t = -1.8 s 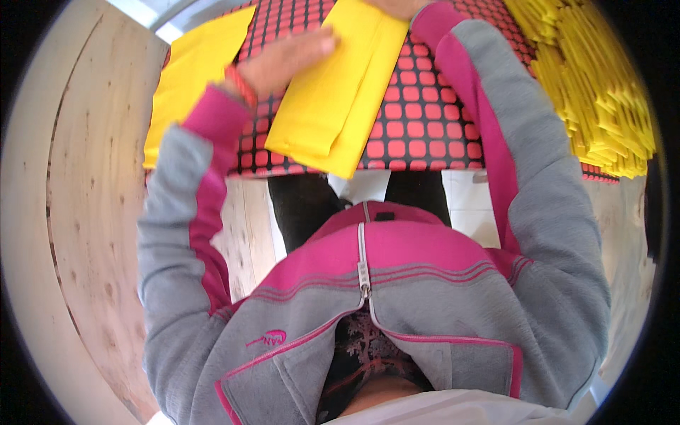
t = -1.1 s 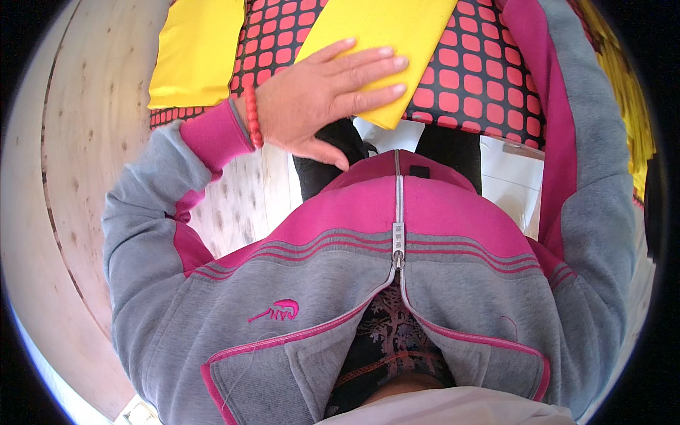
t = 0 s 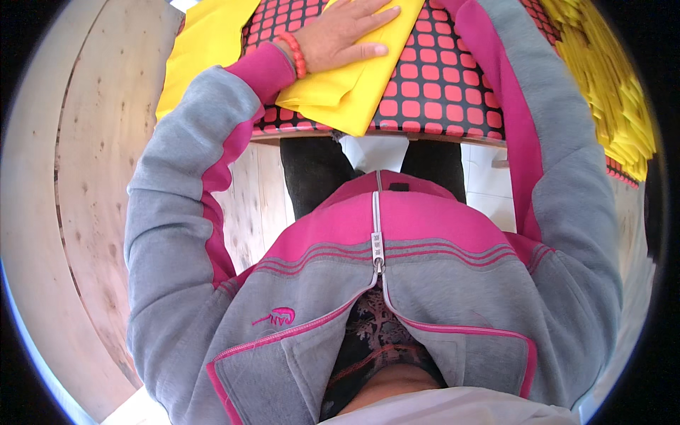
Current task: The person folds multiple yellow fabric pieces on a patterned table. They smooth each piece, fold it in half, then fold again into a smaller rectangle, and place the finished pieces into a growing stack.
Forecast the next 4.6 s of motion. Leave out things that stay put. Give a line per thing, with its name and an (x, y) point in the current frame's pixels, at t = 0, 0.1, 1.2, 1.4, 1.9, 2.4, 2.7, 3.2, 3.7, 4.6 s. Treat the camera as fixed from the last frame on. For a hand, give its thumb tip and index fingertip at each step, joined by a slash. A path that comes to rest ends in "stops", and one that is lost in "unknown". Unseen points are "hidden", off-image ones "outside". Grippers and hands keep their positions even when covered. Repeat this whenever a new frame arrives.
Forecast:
narrow folded yellow fabric: (359, 40) (357, 46) (361, 32) (365, 26) (362, 29) (363, 32) (362, 34) (356, 42) (359, 52) (370, 35)
left hand: (382, 52)/(400, 4) (380, 67)/(400, 16) (345, 131)/(389, 104) (344, 130)/(389, 103) (345, 132)/(389, 104) (346, 133)/(388, 104) (346, 132)/(389, 104) (329, 17)/outside (362, 69)/(391, 31) (354, 132)/(383, 92)

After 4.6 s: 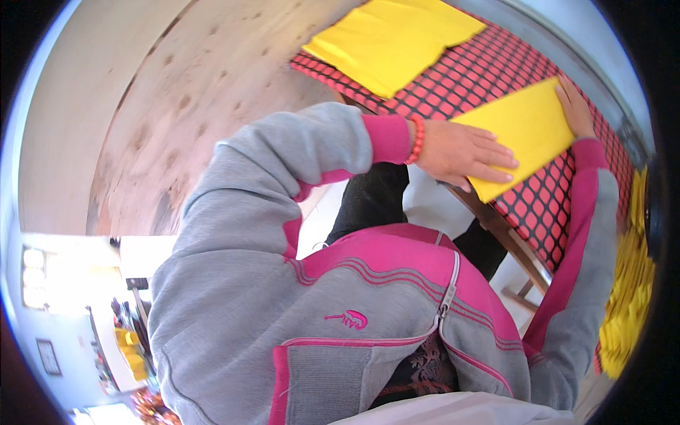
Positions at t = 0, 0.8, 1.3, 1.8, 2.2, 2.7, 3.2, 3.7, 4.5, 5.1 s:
narrow folded yellow fabric: (515, 133) (518, 134) (515, 135) (519, 131) (527, 135) (544, 163) (544, 161) (548, 184) (547, 219) (545, 230)
left hand: (465, 190)/(509, 182) (464, 190)/(507, 184) (460, 190)/(506, 180) (461, 105)/(465, 87) (480, 123)/(484, 109) (482, 197)/(496, 178) (480, 215)/(501, 200) (482, 209)/(493, 198) (522, 277)/(519, 278) (530, 246)/(534, 249)
right hand: (559, 87)/(560, 76) (558, 90)/(560, 77) (558, 87)/(562, 80) (567, 157)/(563, 147) (456, 233)/(454, 213) (499, 223)/(488, 202) (509, 214)/(496, 201) (526, 235)/(510, 221) (528, 304)/(532, 279) (520, 310)/(533, 294)

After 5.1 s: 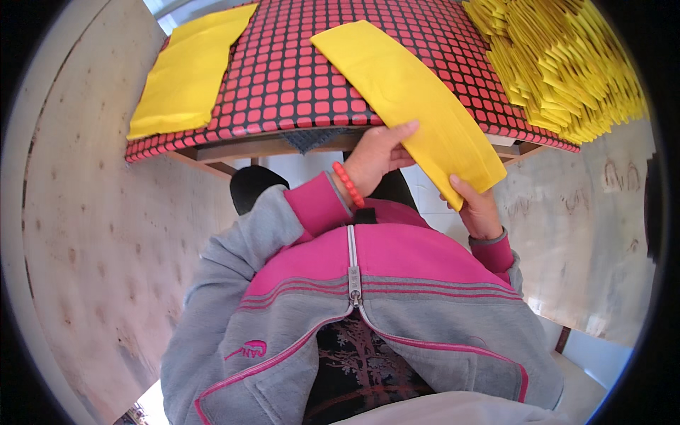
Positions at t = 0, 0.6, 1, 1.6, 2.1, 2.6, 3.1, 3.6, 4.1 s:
narrow folded yellow fabric: (414, 104) (397, 122) (408, 121) (433, 122) (401, 122) (403, 120) (397, 123) (402, 124) (383, 84)
left hand: (412, 124)/(420, 126) (366, 120)/(379, 115) (372, 120)/(384, 119) (343, 101)/(353, 90) (283, 128)/(305, 127) (307, 136)/(314, 138) (322, 144)/(330, 143) (323, 145)/(329, 136) (259, 123)/(261, 105)
right hand: (457, 175)/(455, 157) (468, 184)/(464, 160) (479, 172)/(477, 150) (504, 168)/(499, 141) (490, 133)/(482, 126) (535, 138)/(494, 128) (460, 127)/(453, 121) (463, 134)/(459, 126) (488, 125)/(475, 118)

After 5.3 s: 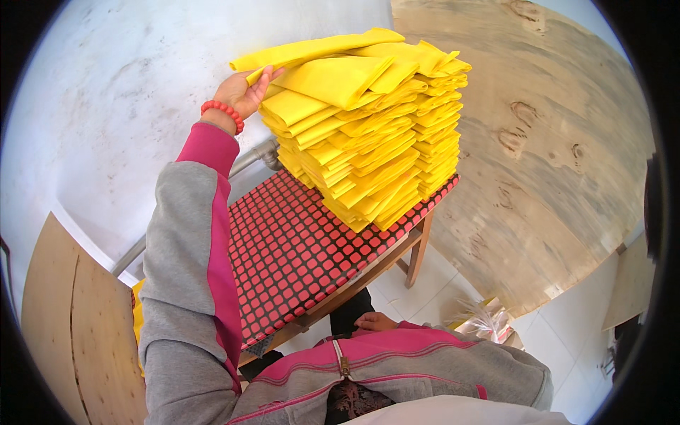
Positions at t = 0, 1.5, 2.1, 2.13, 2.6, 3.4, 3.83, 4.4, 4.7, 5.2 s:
dark blue textured cloth: (258, 346) (258, 346) (263, 333) (263, 333) (268, 329) (243, 354) stops
left hand: (257, 67)/(267, 65) (211, 390)/(215, 385) (216, 408)/(217, 404) (215, 409)/(216, 405) (186, 405)/(186, 400) (163, 360)/(164, 354) (177, 381)/(178, 378) (178, 375)/(181, 371) stops
right hand: (357, 324)/(355, 325) (305, 347)/(308, 344) (283, 327)/(276, 322) (283, 326)/(277, 322) (281, 322)/(278, 313) (179, 354)/(177, 349) (194, 354)/(182, 348) (190, 358)/(181, 351) stops

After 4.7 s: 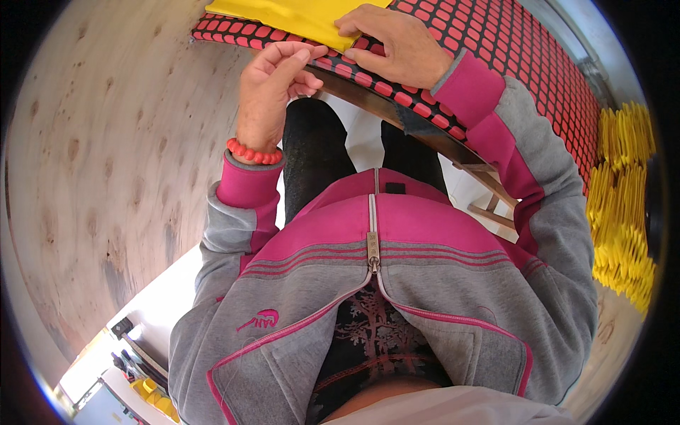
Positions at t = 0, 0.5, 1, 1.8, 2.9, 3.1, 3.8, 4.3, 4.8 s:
wide yellow fabric piece: (303, 11) (303, 11) (303, 11) (303, 11) outside outside outside (494, 14) (486, 26)
brown paper sheet: hidden hidden hidden hidden (298, 29) (298, 29) (298, 29) outside (277, 95)
left hand: (300, 51)/(308, 47) (299, 53)/(309, 48) (321, 66)/(319, 48) (327, 72)/(328, 56) (316, 74)/(326, 41) (317, 72)/(325, 41) (284, 56)/(290, 30) (252, 16)/(262, 5) (245, 157)/(234, 148)
right hand: (355, 52)/(350, 29) (353, 48)/(348, 31) (351, 45)/(348, 32) (347, 50)/(347, 33) (342, 22)/(351, 9) (340, 36)/(339, 9) (483, 35)/(461, 6) (541, 89)/(533, 63) (538, 84)/(529, 65)

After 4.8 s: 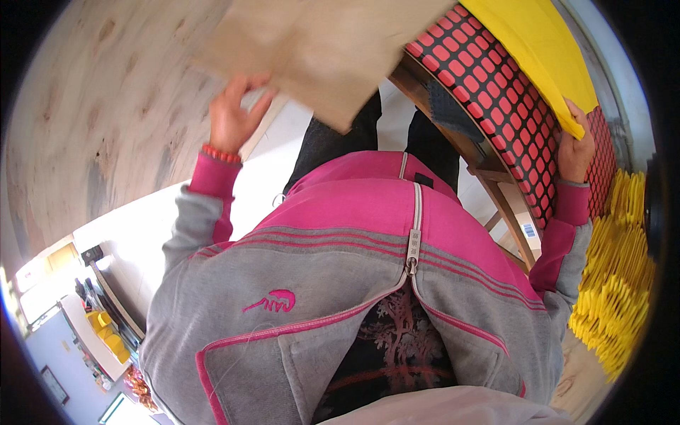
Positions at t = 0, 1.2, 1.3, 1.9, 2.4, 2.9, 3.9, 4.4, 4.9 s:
wide yellow fabric piece: (537, 48) (534, 44) (535, 44) (537, 41) (531, 49) (552, 58) (558, 91) (570, 100) (530, 87)
brown paper sheet: (324, 42) (296, 76) (296, 67) hidden hidden hidden hidden hidden hidden
left hand: (271, 94)/(262, 82) (275, 84)/(281, 87) (274, 86)/(280, 87) (310, 85)/(312, 87) (462, 85)/(496, 59) (517, 81)/(535, 80) (488, 95)/(505, 92) (516, 118)/(529, 120) (530, 59)/(532, 49)
right hand: (569, 117)/(565, 98) (569, 117)/(565, 99) (569, 118)/(566, 99) (552, 115)/(549, 93) (520, 112)/(518, 91) (551, 121)/(551, 103) (542, 174)/(549, 168) (585, 134)/(567, 129) (564, 88)/(568, 95)

